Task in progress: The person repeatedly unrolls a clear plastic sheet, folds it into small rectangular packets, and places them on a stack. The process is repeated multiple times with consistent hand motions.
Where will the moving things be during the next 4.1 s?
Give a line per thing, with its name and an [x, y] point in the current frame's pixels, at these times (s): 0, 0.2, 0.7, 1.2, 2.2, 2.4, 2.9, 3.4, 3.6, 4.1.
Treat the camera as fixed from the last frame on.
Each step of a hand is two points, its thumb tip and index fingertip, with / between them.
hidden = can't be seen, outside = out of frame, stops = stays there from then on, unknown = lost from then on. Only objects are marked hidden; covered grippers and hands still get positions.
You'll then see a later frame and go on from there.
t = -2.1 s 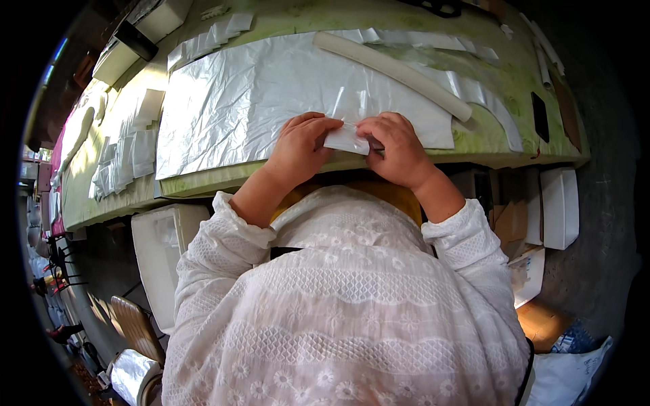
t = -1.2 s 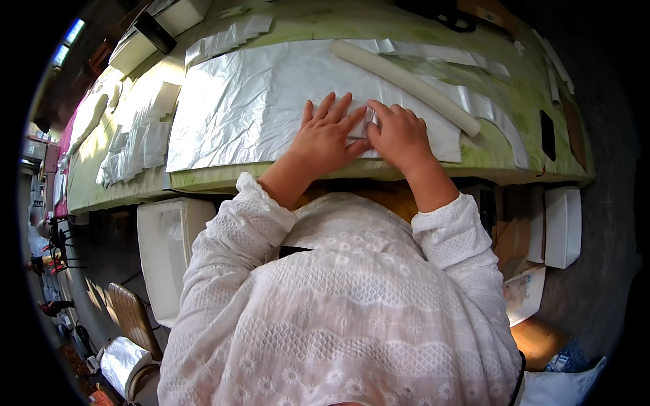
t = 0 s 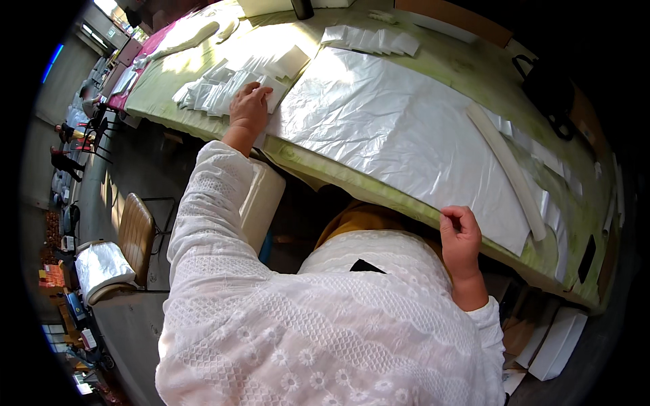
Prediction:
white tube: [512, 168] [512, 168] [516, 169] [473, 187] [469, 191] [469, 191] [469, 191] [469, 191] [469, 191] [455, 185]
translucent plastic bag: [401, 132] [401, 132] [401, 132] [401, 132] [419, 145] [417, 144] [418, 144] [437, 133] [397, 126] [392, 121]
left hand: [265, 94]/[270, 90] [269, 97]/[275, 90] [293, 97]/[300, 85] [470, 214]/[483, 197] [496, 226]/[493, 218] [500, 222]/[496, 212] [508, 216]/[505, 210] [500, 146]/[495, 135] [416, 108]/[407, 92] [439, 169]/[456, 142]
right hand: [444, 218]/[445, 214] [476, 217]/[478, 210] [523, 229]/[531, 206] [465, 237]/[481, 214] [517, 247]/[521, 241] [513, 253]/[517, 247] [503, 259]/[509, 253] [486, 202]/[502, 178] [477, 217]/[488, 199] [430, 248]/[438, 230]

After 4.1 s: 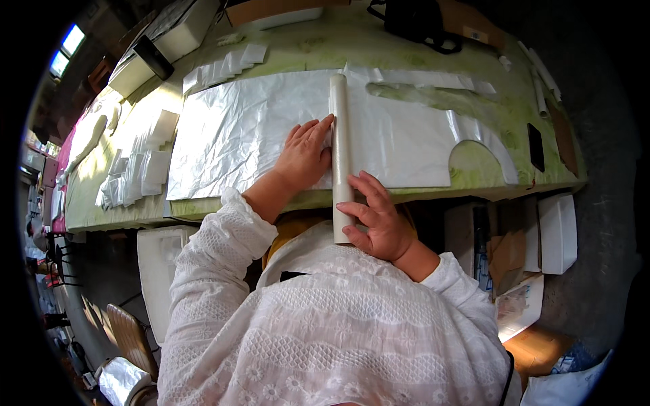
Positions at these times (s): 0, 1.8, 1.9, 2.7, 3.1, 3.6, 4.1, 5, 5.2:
white tube: [342, 157] [273, 155] [264, 156] [179, 150] [254, 146] [316, 137] [350, 143] [367, 149] [368, 120]
translucent plastic bag: [279, 127] [274, 124] [269, 125] [185, 135] [253, 109] [313, 114] [328, 100] [308, 172] [318, 160]
left hand: [325, 150]/[328, 117] [293, 165]/[291, 152] [275, 163]/[272, 150] [187, 157]/[166, 140] [249, 123]/[239, 111] [326, 128]/[297, 101] [329, 93]/[318, 77] [318, 152]/[317, 145] [319, 197]/[322, 190]
right hand: [346, 228]/[342, 208] [296, 211]/[287, 208] [303, 214]/[294, 211] [329, 224]/[318, 221] [308, 230]/[305, 187] [322, 211]/[341, 160] [387, 236]/[382, 198] [420, 191]/[423, 162] [413, 163]/[416, 136]

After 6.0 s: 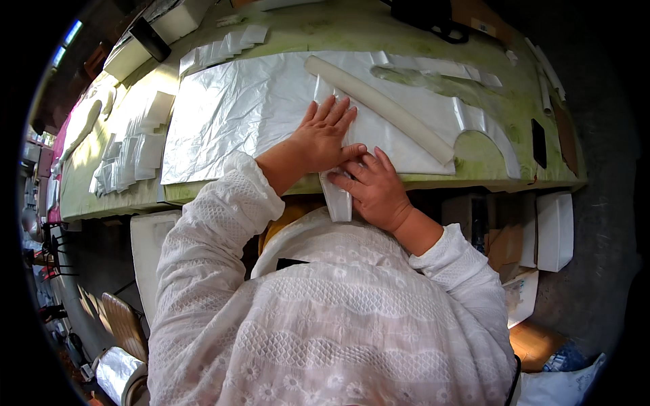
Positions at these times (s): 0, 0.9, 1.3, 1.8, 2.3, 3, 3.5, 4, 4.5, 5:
translucent plastic bag: [331, 150] [337, 136] [326, 132] [331, 131] [336, 138] [344, 183] [343, 150] [341, 145] [338, 142] [287, 189]
left hand: [361, 144]/[351, 109] [328, 171]/[321, 145] [324, 168]/[310, 120] [322, 163]/[315, 135] [337, 164]/[337, 122] [320, 190]/[340, 166] [324, 164]/[321, 162] [328, 151]/[325, 135] [332, 188]/[335, 162] [282, 185]/[273, 169]
right hand: [351, 189]/[333, 176] [343, 132]/[350, 141] [333, 129]/[340, 136] [342, 152]/[346, 148] [346, 146]/[355, 132] [371, 182]/[362, 172] [357, 165]/[360, 162] [356, 152]/[363, 154] [355, 151]/[353, 128] [344, 194]/[335, 176]

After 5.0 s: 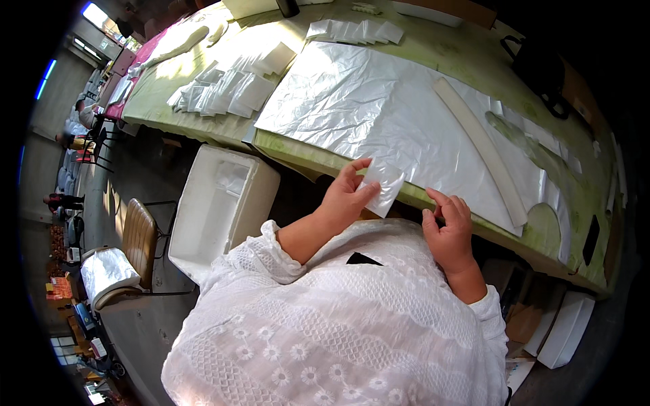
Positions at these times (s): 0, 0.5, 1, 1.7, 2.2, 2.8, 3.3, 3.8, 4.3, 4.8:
white tube: [485, 148] [485, 148] [478, 144] [468, 159] [462, 160] [462, 160] [462, 160] [445, 150] [419, 138] [414, 138]
translucent plastic bag: [382, 187] [261, 94] [258, 94] [253, 93] stops
translucent plastic bag: [386, 117] [386, 117] [386, 117] [386, 117] [405, 132] [410, 105] [396, 112] [414, 117] [400, 113] [404, 106]
left hand: [374, 180]/[369, 163] [253, 93]/[257, 80] [254, 95]/[260, 81] [499, 205]/[510, 194] [509, 192]/[505, 187] [435, 97]/[427, 85] [439, 152]/[452, 128] [445, 156]/[460, 142] [420, 156]/[428, 140] [420, 135]/[434, 122]
right hand: [426, 213]/[426, 194] [429, 215]/[426, 203] [502, 212]/[510, 186] [480, 224]/[487, 213] [507, 238]/[511, 233] [500, 190]/[512, 172] [457, 219]/[463, 208] [438, 204]/[444, 187] [454, 114]/[466, 102] [393, 166]/[391, 148]

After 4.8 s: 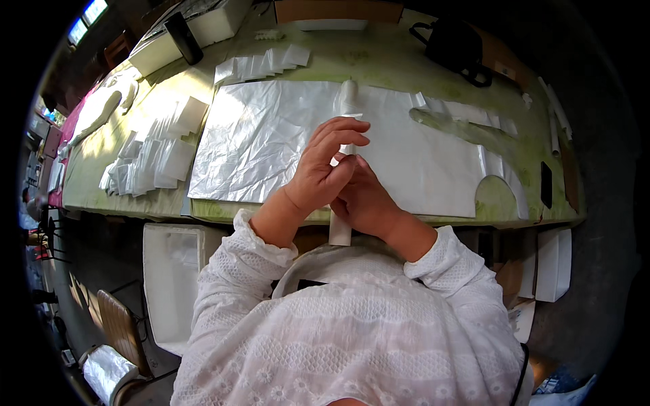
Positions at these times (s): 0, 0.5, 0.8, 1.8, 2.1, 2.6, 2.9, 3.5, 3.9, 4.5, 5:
white tube: [344, 162] [286, 154] [250, 149] [339, 155] [363, 159] [406, 187] [431, 253] [410, 148] [425, 157] stops
translucent plastic bag: [325, 122] [278, 128] [249, 124] [327, 131] [348, 132] [374, 128] [340, 119] [344, 172] [363, 191] [366, 161] [360, 159]
left hand: [349, 161]/[360, 145] [290, 168]/[290, 152] [252, 168]/[257, 131] [343, 140]/[317, 111] [369, 135]/[345, 102] [373, 104]/[370, 92] [350, 99]/[349, 92] [355, 203]/[355, 198] [376, 260]/[382, 237] [360, 202]/[357, 168] [381, 208]/[380, 160]
right hand: [331, 197]/[324, 180] [368, 234]/[363, 227] [370, 241]/[365, 235] [354, 227]/[366, 186] [370, 234]/[389, 190] [427, 283]/[434, 245] [455, 312]/[453, 285] [444, 193]/[453, 175] [395, 226]/[380, 202] [386, 190]/[385, 189] [381, 174]/[386, 169]

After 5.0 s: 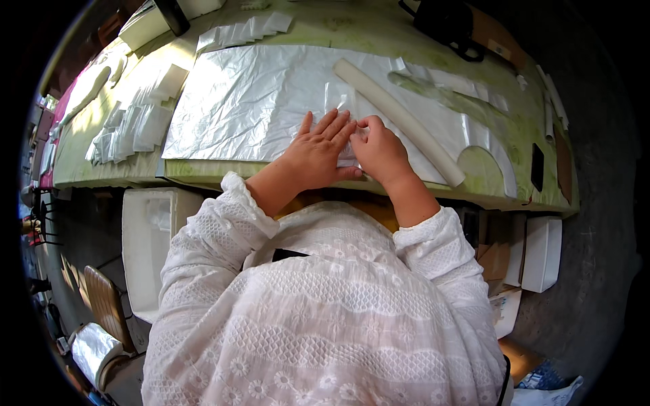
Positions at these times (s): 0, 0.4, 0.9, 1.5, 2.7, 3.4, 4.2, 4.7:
translucent plastic bag: [341, 127] [348, 162] [352, 139] [351, 140] [324, 183] [334, 186] [341, 176] [338, 185]
left hand: [355, 171]/[355, 121] [325, 200]/[357, 171] [334, 143]/[333, 122] [348, 153]/[347, 110] [328, 178]/[341, 185] [336, 190]/[354, 187] [285, 149]/[356, 166] [316, 162]/[348, 167]
right hand: [356, 136]/[363, 132] [370, 184]/[365, 165] [363, 152]/[369, 156] [357, 146]/[365, 134] [329, 196]/[327, 159] [331, 191]/[335, 161] [362, 189]/[367, 181] [355, 211]/[357, 208]

